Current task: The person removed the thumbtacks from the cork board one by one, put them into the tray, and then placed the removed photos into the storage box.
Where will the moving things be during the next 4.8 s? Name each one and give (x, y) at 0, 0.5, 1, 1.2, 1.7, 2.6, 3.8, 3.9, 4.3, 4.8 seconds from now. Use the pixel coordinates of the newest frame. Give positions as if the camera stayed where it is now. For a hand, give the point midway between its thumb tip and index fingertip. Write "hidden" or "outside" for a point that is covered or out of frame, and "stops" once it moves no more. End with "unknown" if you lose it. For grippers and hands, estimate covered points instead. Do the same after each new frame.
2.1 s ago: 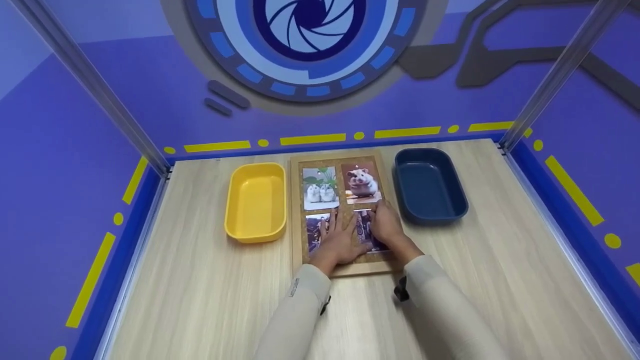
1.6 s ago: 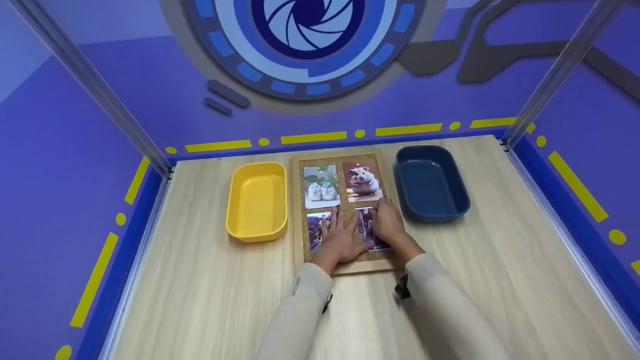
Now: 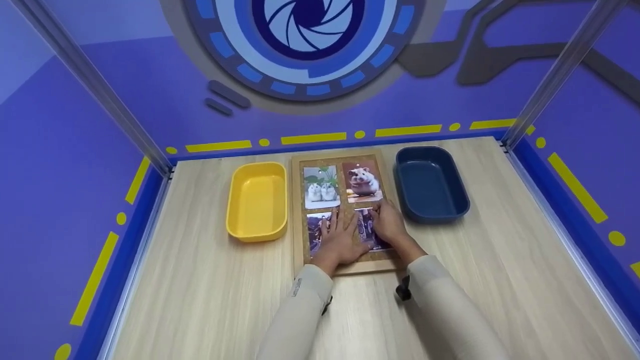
white thumbtack: hidden hidden hidden hidden hidden (372, 210) (432, 182) (434, 182) (439, 189) (434, 199)
right hand: (377, 215) (376, 215) (376, 216) (376, 216) (375, 216) (376, 215) (436, 185) (438, 186) (445, 195) (444, 202)

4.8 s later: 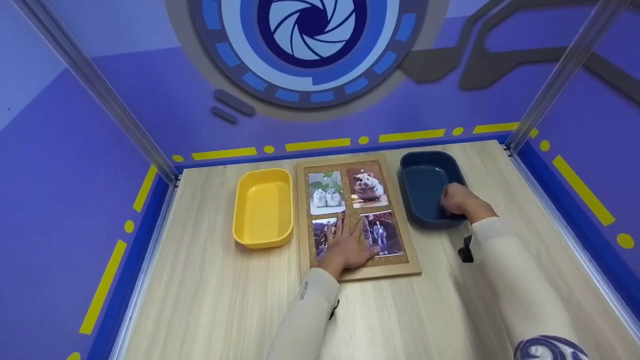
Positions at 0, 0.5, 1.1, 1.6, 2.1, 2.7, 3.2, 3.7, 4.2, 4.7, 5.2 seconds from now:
right hand: (449, 206) (445, 208) (437, 209) (436, 200) (426, 192) (398, 217) (384, 240) stops

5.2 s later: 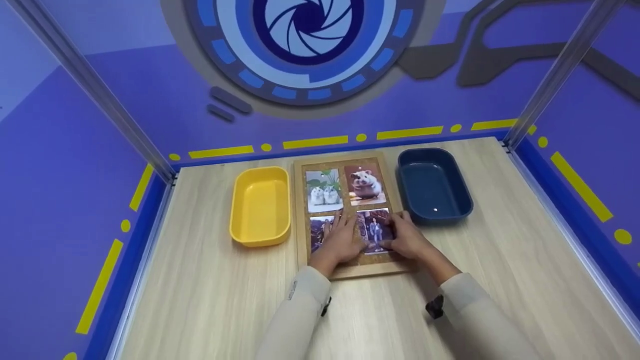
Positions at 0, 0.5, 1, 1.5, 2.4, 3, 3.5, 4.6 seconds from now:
left hand: (366, 230) (329, 218) (263, 225) (249, 228) unknown

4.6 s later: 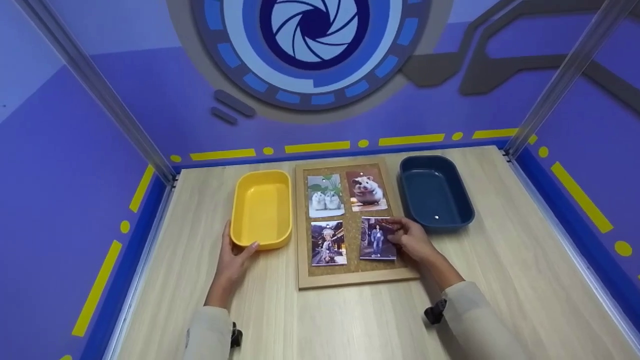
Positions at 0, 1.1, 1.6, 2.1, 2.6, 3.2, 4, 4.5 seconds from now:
photo of a person in blue clothes: (378, 238) (337, 217) (308, 217) (285, 220) (273, 223) (270, 217) (263, 225) (263, 224)
right hand: (391, 232) (352, 213) (323, 212) (299, 215) (288, 213) (284, 209) (275, 217) (310, 216)

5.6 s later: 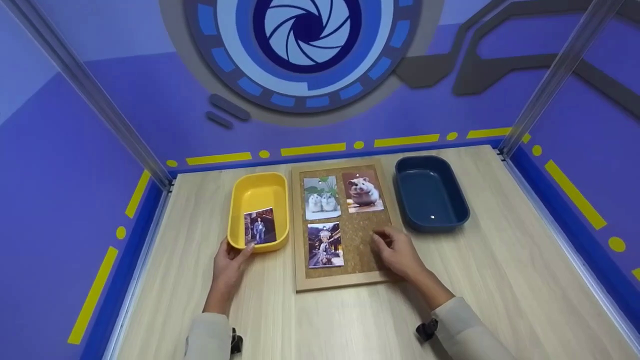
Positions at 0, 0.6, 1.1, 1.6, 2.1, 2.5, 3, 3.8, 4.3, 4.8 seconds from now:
left hand: (246, 241) (253, 255) (293, 259) (321, 250) (325, 247) stops
right hand: (375, 238) (371, 238) (366, 242) (356, 243) (345, 243) (336, 242) (332, 236) stops

